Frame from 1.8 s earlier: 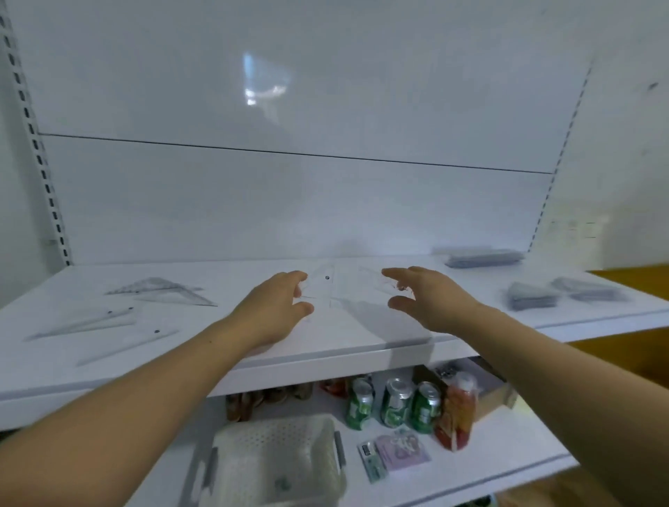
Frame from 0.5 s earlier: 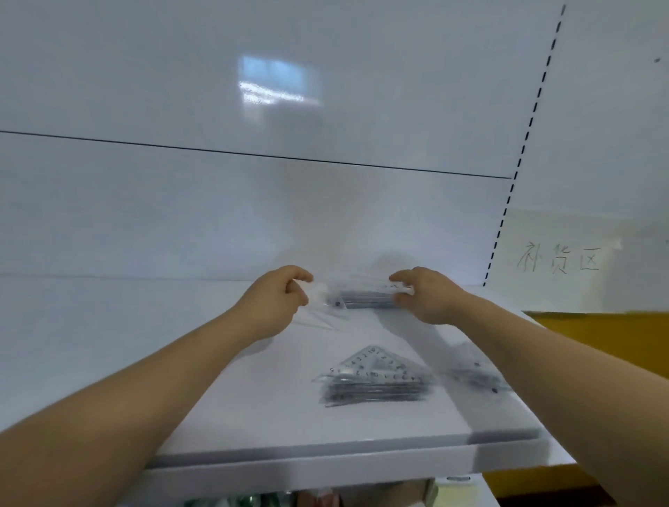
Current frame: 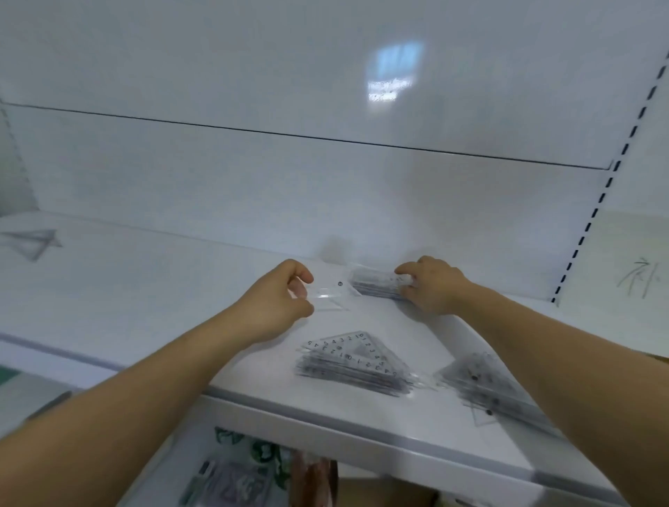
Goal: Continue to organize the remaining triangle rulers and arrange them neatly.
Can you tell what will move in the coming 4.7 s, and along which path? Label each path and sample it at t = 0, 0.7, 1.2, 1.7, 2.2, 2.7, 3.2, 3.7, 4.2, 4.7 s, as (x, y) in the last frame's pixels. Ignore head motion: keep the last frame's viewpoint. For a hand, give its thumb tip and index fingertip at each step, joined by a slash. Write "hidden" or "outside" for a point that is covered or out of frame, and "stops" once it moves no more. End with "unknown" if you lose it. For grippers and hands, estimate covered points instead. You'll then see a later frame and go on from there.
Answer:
clear triangle ruler: (326, 293) (337, 294) (368, 340) hidden hidden hidden hidden hidden hidden hidden
small triangle ruler with black numbers: (31, 235) (31, 235) (31, 235) (31, 235) (31, 235) (31, 235) (31, 235) (31, 235) (27, 234) (46, 211)
stack of wide triangle rulers: (353, 363) (353, 363) (353, 363) (369, 365) (373, 364) (358, 367) stops
left hand: (312, 303)/(313, 280) (324, 300)/(326, 268) (355, 341)/(341, 337) (360, 373)/(353, 341) (366, 374)/(355, 345) (252, 312)/(243, 287) outside outside outside outside
right hand: (398, 284)/(396, 273) (397, 289)/(399, 264) (393, 345)/(395, 319) (394, 345)/(395, 316) (398, 337)/(401, 315) (313, 291)/(325, 270) (50, 270)/(90, 248) (6, 247)/(51, 240) (41, 231)/(48, 226) (47, 220)/(67, 208)

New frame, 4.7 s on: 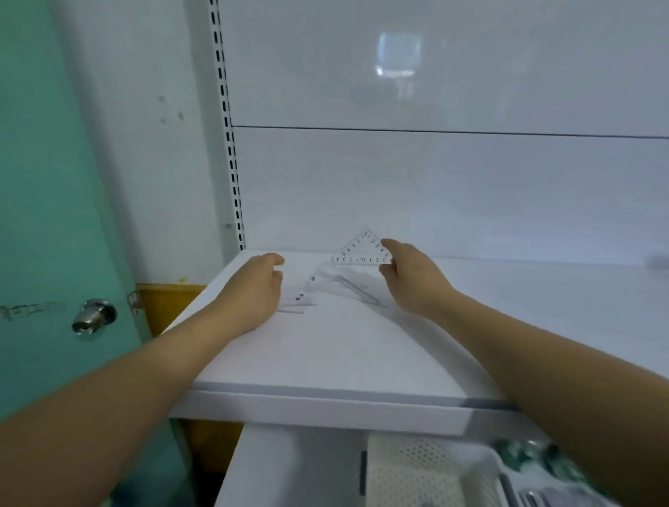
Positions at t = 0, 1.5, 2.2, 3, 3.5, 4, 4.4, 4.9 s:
small triangle ruler with black numbers: (364, 251) outside outside hidden hidden hidden hidden hidden
clear triangle ruler: (296, 280) outside outside outside outside hidden hidden hidden
left hand: (279, 267)/(282, 254) outside outside outside outside outside (482, 357)/(431, 316) (288, 310)/(264, 283)
right hand: (385, 262)/(382, 244) outside outside outside outside outside (561, 319)/(532, 282) (350, 299)/(355, 281)

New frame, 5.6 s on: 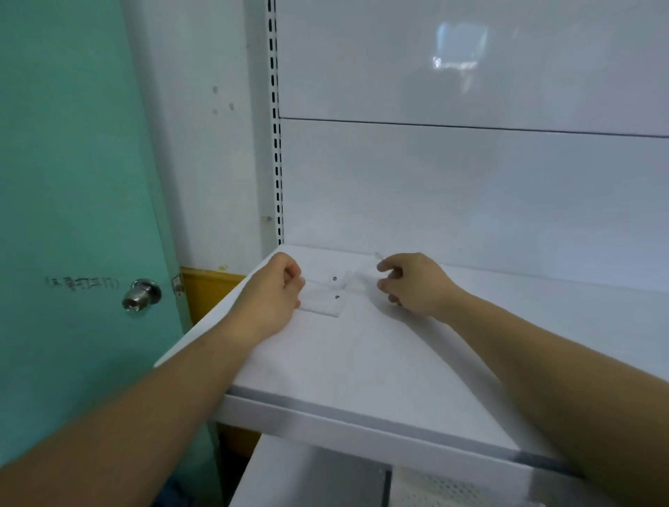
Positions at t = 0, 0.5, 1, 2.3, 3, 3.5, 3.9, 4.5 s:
clear long triangle ruler: (374, 276) (379, 291) (425, 283) outside outside outside hidden hidden
clear triangle ruler: (317, 298) (326, 287) (366, 284) outside outside outside outside hidden
left hand: (300, 271)/(300, 274) (322, 290)/(316, 257) (360, 292)/(358, 247) outside outside outside outside outside
right hand: (380, 280)/(377, 272) (389, 312)/(391, 269) (441, 292)/(458, 248) outside outside outside outside outside

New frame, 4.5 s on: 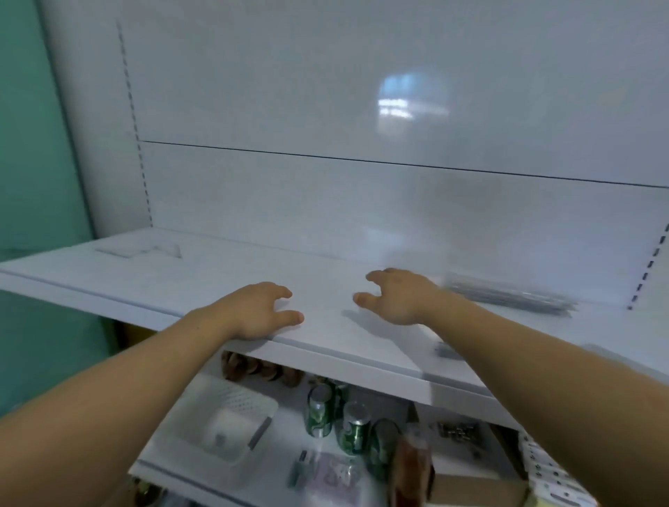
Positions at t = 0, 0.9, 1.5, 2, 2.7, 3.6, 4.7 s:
clear narrow triangle ruler: (123, 252) (125, 253) (127, 253) (115, 278) (128, 281) (109, 287) (119, 284)
clear narrow triangle ruler: (167, 251) (141, 237) (129, 240) (109, 266) (83, 275) (68, 285) (53, 295)
left hand: (304, 313)/(292, 288) (116, 256)/(116, 244) (114, 250)/(118, 254) (110, 264)/(123, 263) (110, 272)/(116, 272) (93, 295)/(83, 291) (98, 292)/(122, 264)
right hand: (352, 292)/(366, 270) (156, 247)/(177, 248) (168, 248)/(184, 253) (179, 270)/(178, 275) (157, 286)/(163, 287) (136, 294)/(158, 295) (127, 312)/(152, 303)

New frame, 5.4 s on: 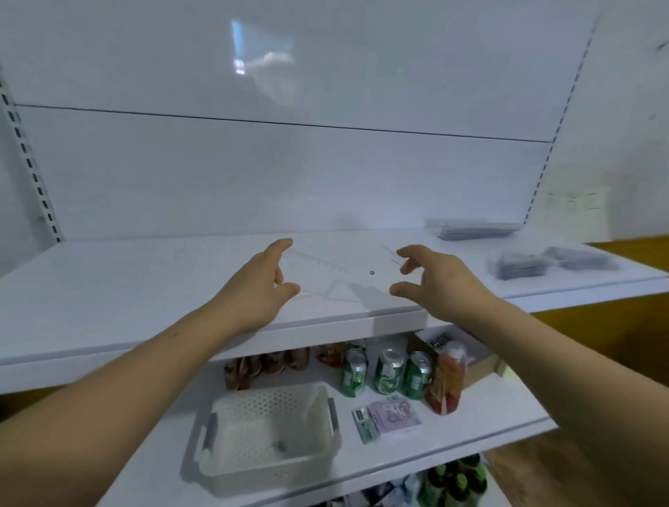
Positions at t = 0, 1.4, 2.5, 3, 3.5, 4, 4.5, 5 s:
clear narrow triangle ruler: (314, 274) (553, 235) (588, 253) (586, 253) hidden hidden hidden hidden
clear narrow triangle ruler: (385, 268) (581, 254) hidden hidden hidden hidden hidden hidden
left hand: (300, 278)/(291, 231) (557, 242)/(525, 219) (598, 261)/(560, 244) (594, 262)/(560, 231) (582, 267)/(560, 247) (584, 262)/(559, 243) (590, 258)/(562, 244) (583, 265)/(561, 243)
right hand: (387, 283)/(393, 246) (600, 253)/(583, 239) (623, 266)/(624, 272) (623, 265)/(614, 263) (600, 268)/(578, 245) (595, 265)/(576, 254) (598, 258)/(575, 246) (605, 267)/(583, 246)

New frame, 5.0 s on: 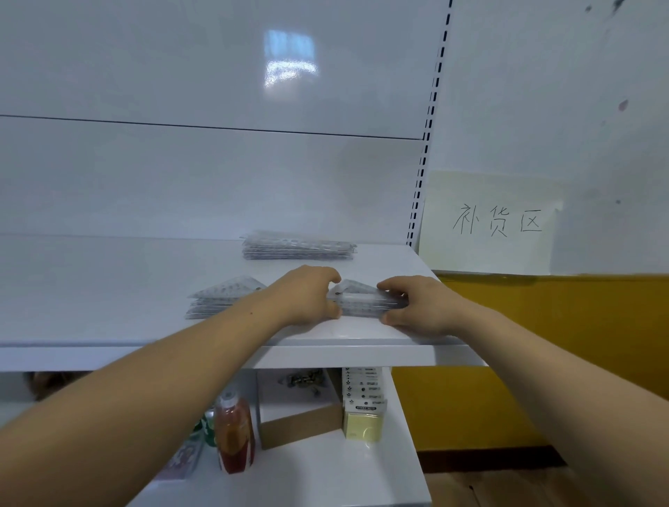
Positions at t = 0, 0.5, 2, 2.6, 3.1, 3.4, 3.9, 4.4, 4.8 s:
stack of narrow triangle rulers: (361, 299) (366, 301) hidden hidden hidden (378, 299) stops
stack of wide triangle rulers: (225, 297) (225, 297) (238, 298) (230, 298) (227, 298) (225, 299) stops
left hand: (341, 308)/(339, 273) (336, 306)/(340, 276) (224, 319)/(218, 276) (218, 299)/(219, 278) (217, 300)/(218, 278) (208, 302)/(214, 276) (203, 300)/(211, 282) (202, 312)/(214, 282) (203, 301)/(208, 280)
right hand: (379, 315)/(376, 280) (384, 316)/(383, 275) (266, 315)/(285, 268) (257, 310)/(271, 293) (259, 304)/(264, 285) (259, 306)/(267, 282) (258, 306)/(264, 297) (268, 303)/(269, 313) (259, 300)/(262, 296)

